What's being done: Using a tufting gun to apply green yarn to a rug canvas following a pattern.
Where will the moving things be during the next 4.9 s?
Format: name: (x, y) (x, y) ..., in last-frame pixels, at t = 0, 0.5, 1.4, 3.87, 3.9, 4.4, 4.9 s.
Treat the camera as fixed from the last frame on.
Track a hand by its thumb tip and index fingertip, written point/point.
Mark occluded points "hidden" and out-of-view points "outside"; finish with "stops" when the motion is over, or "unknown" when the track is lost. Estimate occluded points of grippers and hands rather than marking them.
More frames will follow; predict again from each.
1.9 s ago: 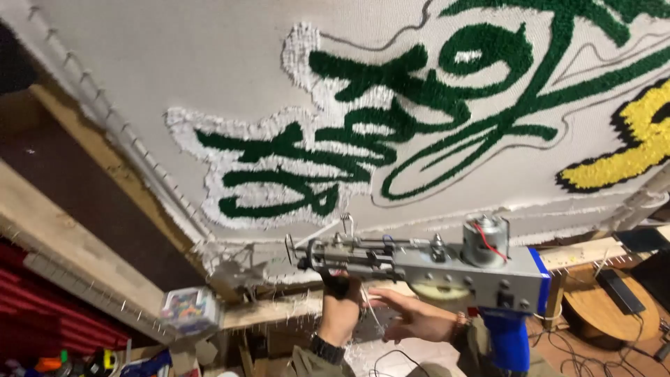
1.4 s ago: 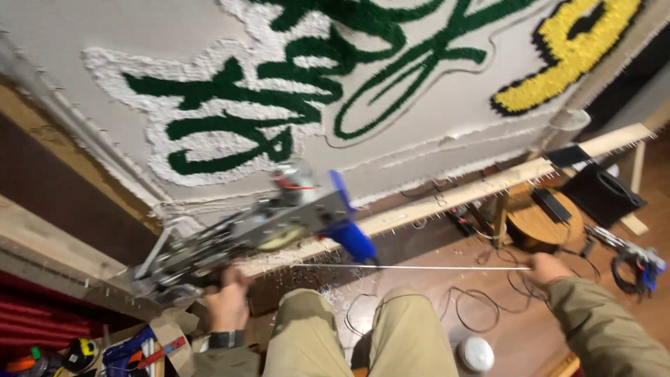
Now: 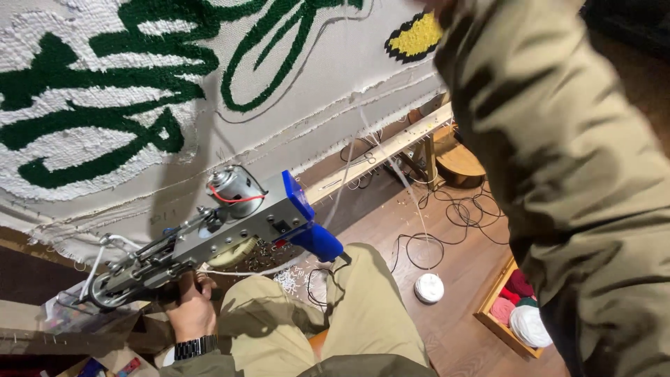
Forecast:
silver and blue tufting gun: (220, 237) (256, 211) (335, 198) (362, 130) (359, 129) (345, 92) (342, 52)
strand of white yarn: (343, 183) (262, 264) (274, 248) (306, 166) (302, 167) (263, 162) (262, 138)
left hand: (196, 275)/(197, 292) (213, 251)/(222, 258) (262, 225)/(252, 202) (305, 133)/(287, 134) (303, 130)/(284, 133) (278, 83)/(272, 85) (262, 50)/(262, 57)
right hand: (348, 7)/(341, 6) (342, 201)/(312, 200) (352, 231)/(365, 249) unknown

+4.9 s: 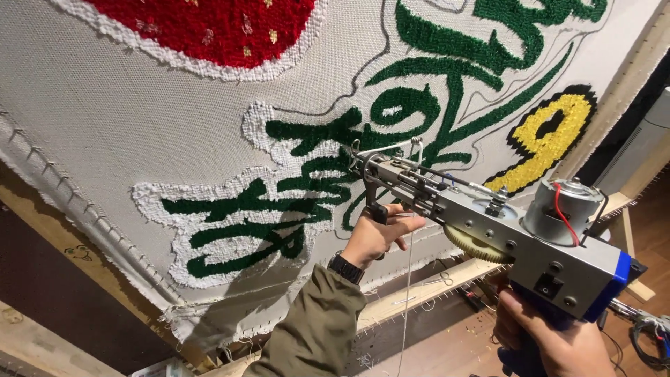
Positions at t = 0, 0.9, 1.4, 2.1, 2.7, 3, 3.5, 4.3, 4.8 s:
silver and blue tufting gun: (488, 228) (462, 212) (437, 204) (417, 194) (419, 191) (449, 209) (485, 219) (445, 207) (417, 196)
strand of white yarn: (407, 288) (377, 282) (380, 276) (371, 273) (372, 273) (390, 280) (402, 291) (385, 288) (379, 279)
left hand: (423, 221)/(414, 219) (408, 214)/(403, 211) (396, 201)/(388, 201) (381, 193)/(377, 193) (386, 192)/(386, 191) (395, 201)/(396, 210) (414, 214)/(416, 211) (400, 216)/(402, 212) (386, 196)/(386, 198)
right hand: (514, 313)/(510, 292) (477, 275)/(479, 278) (453, 280)/(449, 262) (430, 274)/(436, 247) (432, 268)/(424, 252) (459, 276)/(467, 276) (497, 295)/(515, 303) (457, 275)/(451, 265) (432, 275)/(427, 255)

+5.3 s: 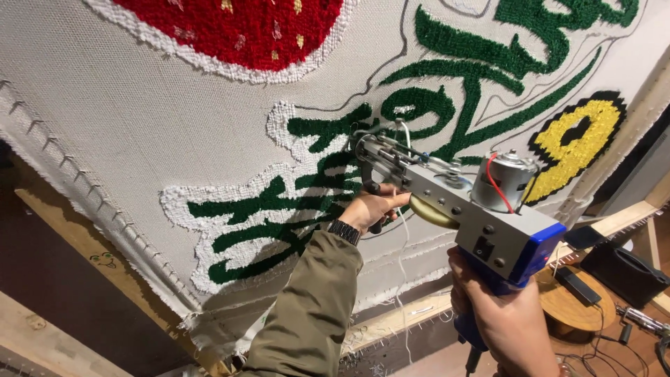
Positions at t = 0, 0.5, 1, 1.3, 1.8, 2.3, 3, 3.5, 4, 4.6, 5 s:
silver and blue tufting gun: (445, 197) (496, 227) (506, 234) (492, 225) (461, 209) (452, 200) (524, 232) (500, 234) (476, 219) (452, 203) (468, 208)
strand of white yarn: (402, 278) (415, 297) (430, 303) (418, 301) (410, 292) (408, 282) (429, 305) (426, 312) (418, 304) (405, 289) (427, 293)
left hand: (411, 196)/(409, 196) (437, 217)/(438, 223) (441, 222)/(444, 232) (434, 223)/(436, 225) (422, 210)/(420, 213) (416, 199)/(413, 201) (449, 223)/(450, 224) (440, 232)/(441, 238) (431, 220)/(430, 220) (415, 206)/(414, 206) (427, 205)/(425, 209)
right hand: (456, 267)/(452, 255) (511, 296)/(520, 305) (523, 309)/(530, 309) (510, 294)/(516, 299) (478, 282)/(468, 264) (468, 273)/(467, 261) (540, 306)/(556, 327) (519, 306)/(522, 305) (494, 291)/(491, 285) (478, 280)/(480, 258) (485, 278)/(484, 272)

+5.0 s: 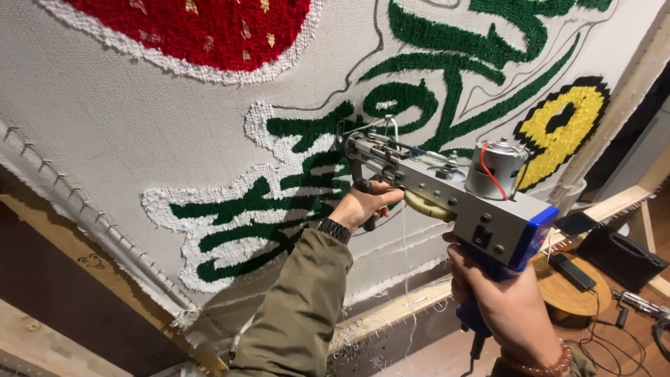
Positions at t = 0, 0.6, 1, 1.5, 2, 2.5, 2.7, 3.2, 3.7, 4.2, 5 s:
silver and blue tufting gun: (440, 193) (496, 212) (476, 215) (454, 204) (428, 188) (442, 193) (470, 204) (513, 217) (490, 221) (481, 217) (437, 196)
strand of white yarn: (406, 278) (413, 293) (410, 301) (401, 293) (393, 278) (403, 279) (406, 289) (420, 301) (425, 307) (409, 303) (397, 288)
left hand: (403, 193)/(403, 197) (426, 210)/(429, 211) (417, 221)/(420, 222) (410, 213)/(413, 208) (397, 194)/(395, 196) (404, 196)/(406, 195) (418, 205)/(391, 210) (436, 207)/(437, 211) (424, 226)/(420, 230) (420, 231)/(420, 231) (405, 202)/(404, 200)
right hand: (452, 258)/(452, 253) (509, 279)/(508, 271) (492, 284)/(498, 290) (469, 270)/(470, 268) (452, 261)/(456, 244) (455, 258)/(456, 248) (484, 271)/(482, 270) (528, 290)/(546, 301) (508, 290)/(526, 302) (499, 285)/(513, 297) (447, 262)/(449, 269)

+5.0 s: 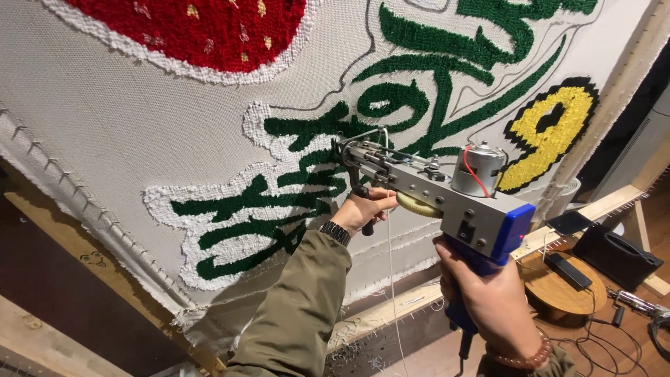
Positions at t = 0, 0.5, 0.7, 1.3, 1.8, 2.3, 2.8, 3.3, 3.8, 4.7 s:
silver and blue tufting gun: (429, 192) (438, 195) (453, 204) (466, 214) (440, 198) (421, 190) (424, 181) (469, 208) (485, 216) (451, 204)
strand of white yarn: (393, 281) (392, 275) (397, 281) (404, 290) (398, 283) (388, 272) (405, 261) (415, 284) (416, 293) (404, 286)
left hand: (400, 198)/(399, 197) (405, 199)/(400, 203) (408, 200)/(410, 209) (415, 210)/(404, 217) (406, 199)/(404, 204) (392, 190)/(387, 190) (392, 181)/(394, 182) (414, 208)/(415, 212) (421, 221)/(424, 218) (408, 216)/(406, 217)
right hand: (438, 252)/(441, 258) (446, 254)/(451, 259) (464, 262)/(468, 267) (479, 273)/(481, 274) (454, 261)/(456, 246) (430, 247)/(433, 236) (433, 240)/(434, 230) (480, 270)/(490, 282) (498, 278)/(512, 287) (461, 260)/(468, 269)

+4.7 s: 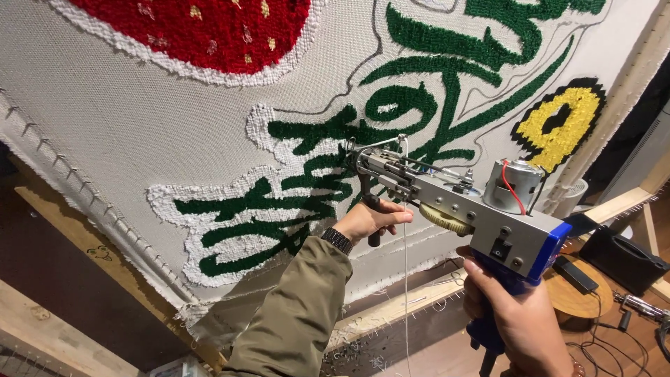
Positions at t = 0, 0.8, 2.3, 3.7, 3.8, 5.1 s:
silver and blue tufting gun: (455, 206) (427, 187) (513, 226) (494, 232) (484, 229) (427, 190)
strand of white yarn: (406, 288) (396, 272) (439, 295) (428, 299) (423, 299) (400, 275)
left hand: (412, 217)/(410, 218) (401, 194)/(397, 191) (394, 195)/(397, 210) (406, 216)/(402, 201) (423, 225)/(406, 202) (399, 194)/(391, 194)
right hand: (465, 264)/(472, 273) (436, 248)/(434, 246) (527, 291)/(527, 296) (511, 294)/(520, 302) (501, 290)/(512, 301) (437, 251)/(435, 238)

